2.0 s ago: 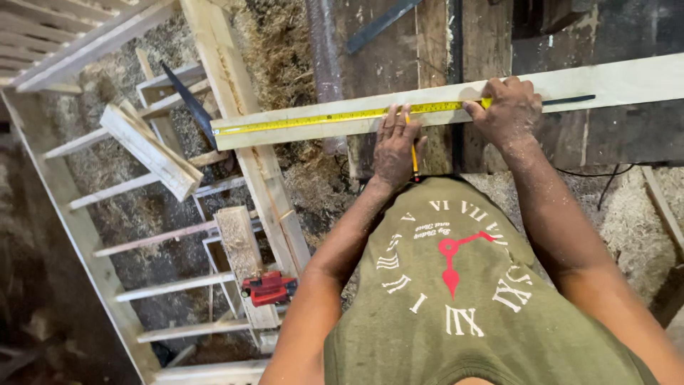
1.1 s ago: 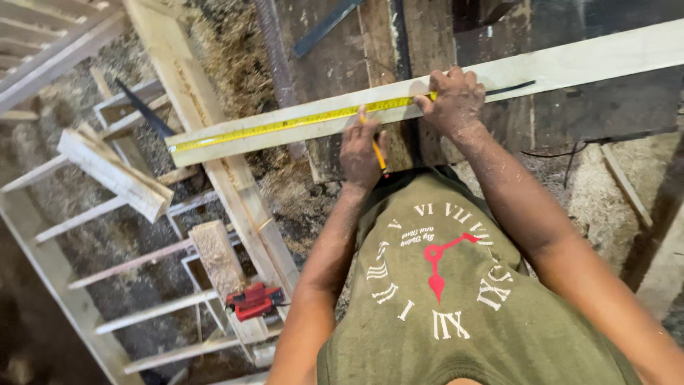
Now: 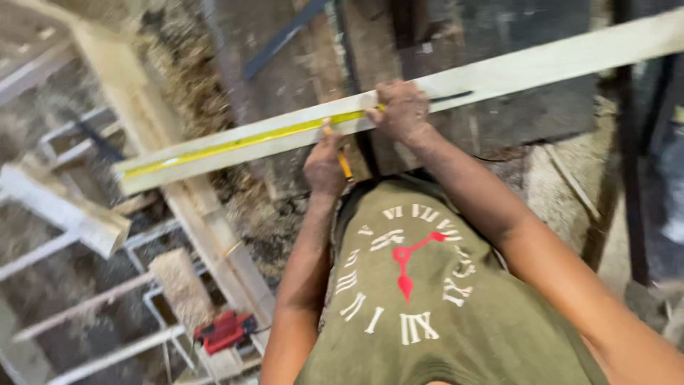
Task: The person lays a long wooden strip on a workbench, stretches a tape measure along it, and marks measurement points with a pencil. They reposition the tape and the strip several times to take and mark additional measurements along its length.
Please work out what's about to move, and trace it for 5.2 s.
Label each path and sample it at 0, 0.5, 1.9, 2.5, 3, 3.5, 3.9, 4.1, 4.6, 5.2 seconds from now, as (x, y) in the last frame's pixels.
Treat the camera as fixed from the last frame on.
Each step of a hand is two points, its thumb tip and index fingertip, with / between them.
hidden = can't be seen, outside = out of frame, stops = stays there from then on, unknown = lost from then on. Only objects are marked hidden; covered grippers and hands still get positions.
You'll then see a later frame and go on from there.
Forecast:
yellow tape measure: (259, 138) (348, 117) (370, 105) (369, 100) (367, 96) (369, 97) (364, 98) (364, 92) (357, 88) (354, 88)
yellow pencil: (341, 158) (340, 158) (345, 151) (347, 146) (343, 142) (341, 141) (340, 142) (343, 138) (344, 132) (345, 132)
left hand: (346, 147)/(340, 135) (347, 146)/(340, 138) (350, 134)/(339, 130) (354, 128)/(336, 123) (353, 126)/(333, 120) (350, 128)/(330, 121) (350, 128)/(330, 122) (350, 124)/(330, 118) stops
right hand: (369, 113)/(382, 99) (533, 79)/(551, 68) (572, 56)/(590, 49) (564, 53)/(580, 47) (552, 51)/(562, 52) (555, 47)/(559, 53) (559, 48)/(575, 46) (556, 43)/(568, 44) (568, 31)/(583, 27) (571, 36)/(594, 26)

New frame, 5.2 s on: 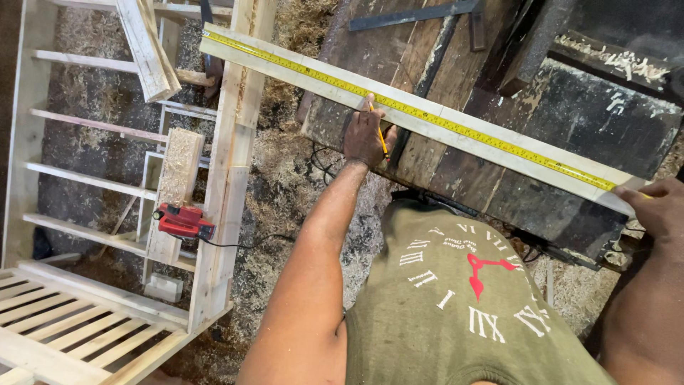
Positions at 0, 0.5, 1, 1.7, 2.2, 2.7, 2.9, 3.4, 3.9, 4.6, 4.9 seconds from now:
yellow tape measure: (415, 112) (413, 112) (412, 110) (412, 110) (408, 112) (406, 115) (403, 117) (397, 121) (407, 125) (417, 118) (415, 116)
yellow pencil: (379, 132) (380, 133) (380, 131) (381, 133) (379, 138) (362, 131) (360, 132) (355, 138) (360, 136) (366, 135) (366, 135)
left hand: (393, 129)/(381, 110) (393, 128)/(381, 110) (393, 129)/(383, 110) (397, 129)/(383, 108) (402, 130)/(381, 109) (369, 103)/(351, 98) (365, 107)/(349, 100) (363, 115)/(347, 109) (368, 114)/(352, 106) (380, 114)/(361, 98) (378, 115)/(360, 100)
right hand: (615, 189)/(640, 194) (616, 188)/(639, 195) (617, 186)/(637, 194) (617, 188)/(639, 196) (617, 198)/(643, 203) (610, 200)/(637, 206) (608, 199)/(639, 205) (601, 205)/(626, 207) (602, 203)/(623, 208) (593, 193)/(602, 202) (598, 191)/(602, 201)

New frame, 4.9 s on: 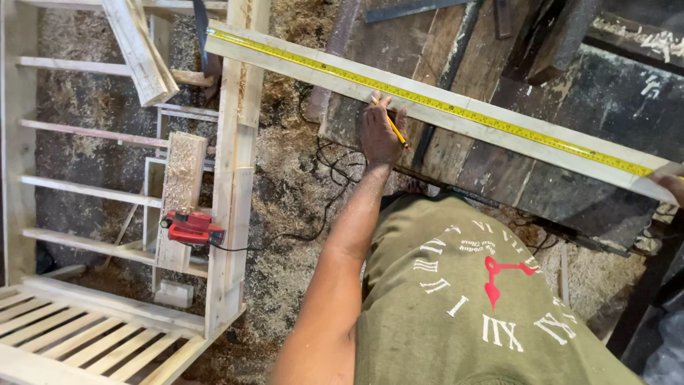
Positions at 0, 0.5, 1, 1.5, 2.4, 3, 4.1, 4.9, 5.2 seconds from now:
yellow tape measure: (432, 103) (434, 109) (436, 106) (436, 110) (435, 111) (435, 112) (437, 111) (412, 113) (414, 112)
yellow pencil: (393, 127) (388, 131) (387, 131) (390, 128) (325, 96) (314, 90) (391, 135) (403, 136) (403, 133)
left hand: (406, 105)/(387, 91) (393, 106)/(384, 93) (397, 103)/(383, 89) (401, 109)/(385, 93) (315, 70)/(290, 50) (324, 75)/(301, 54) (389, 107)/(389, 96) (414, 122)/(409, 110) (414, 121)/(410, 110)
right hand: (629, 171)/(632, 180) (621, 172)/(618, 182) (622, 162)/(615, 173) (620, 162)/(613, 171) (621, 160)/(614, 168) (618, 160)/(610, 166) (621, 160)/(618, 171) (634, 190)/(662, 195) (634, 188)/(666, 190)

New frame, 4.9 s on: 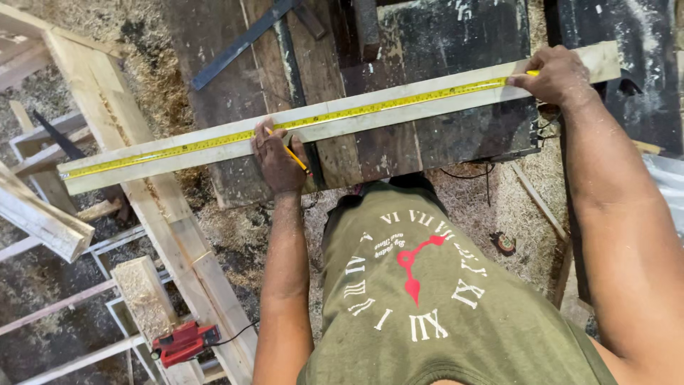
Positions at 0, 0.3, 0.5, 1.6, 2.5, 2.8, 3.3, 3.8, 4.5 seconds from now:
yellow tape measure: (299, 124) (300, 123) (301, 122) (303, 121) (303, 120) (318, 115) (318, 117) (311, 121) (308, 124)
left hand: (294, 137)/(282, 131) (294, 137)/(282, 130) (293, 137)/(282, 130) (293, 137)/(283, 132) (293, 136)/(282, 132) (295, 133)/(284, 129) (300, 135)/(281, 131) (312, 138)/(283, 132) (315, 142)/(282, 134)

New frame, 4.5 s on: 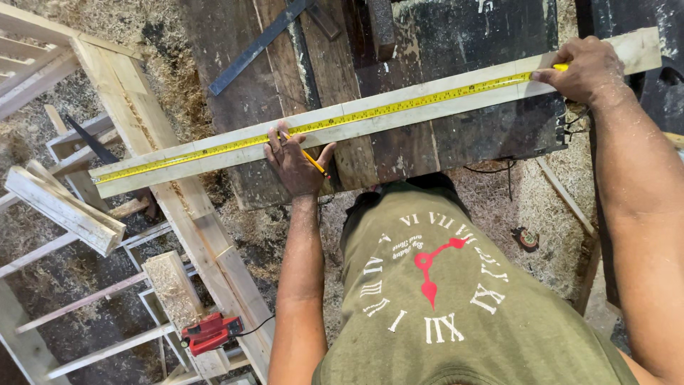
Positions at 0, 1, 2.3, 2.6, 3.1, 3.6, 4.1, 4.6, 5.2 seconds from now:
yellow tape measure: (326, 124) (321, 124) (331, 122) (334, 119) (330, 119) (329, 120) (326, 118) (330, 115) (333, 110)
yellow pencil: (308, 156) (310, 156) (408, 141) (413, 144) (414, 141) (416, 141) (417, 142) (418, 141) (417, 135)
left hand: (333, 145)/(301, 138) (334, 144)/(301, 137) (432, 132)/(410, 114) (435, 127)/(411, 113) (435, 127)/(414, 112) (439, 126)/(414, 112) (437, 126)/(415, 112) (438, 122)/(414, 107) (440, 121)/(414, 103)

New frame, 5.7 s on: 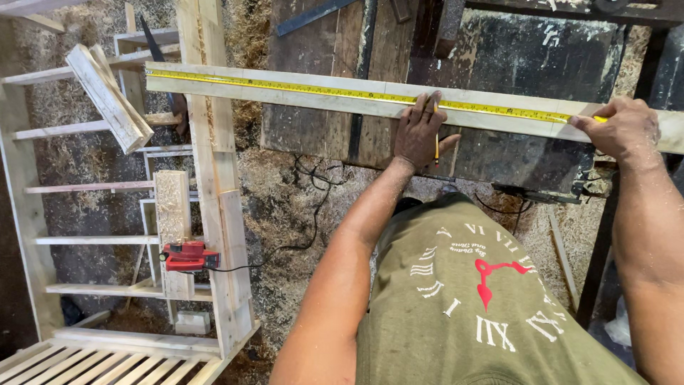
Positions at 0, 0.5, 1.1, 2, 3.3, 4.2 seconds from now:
yellow tape measure: (370, 95) (370, 96) (365, 96) (371, 95) (338, 100) (340, 99)
left hand: (462, 133)/(445, 111) (462, 134)/(444, 112) (460, 134)/(443, 112) (457, 129)/(442, 108) (449, 140)/(443, 119) (447, 139)/(440, 119)

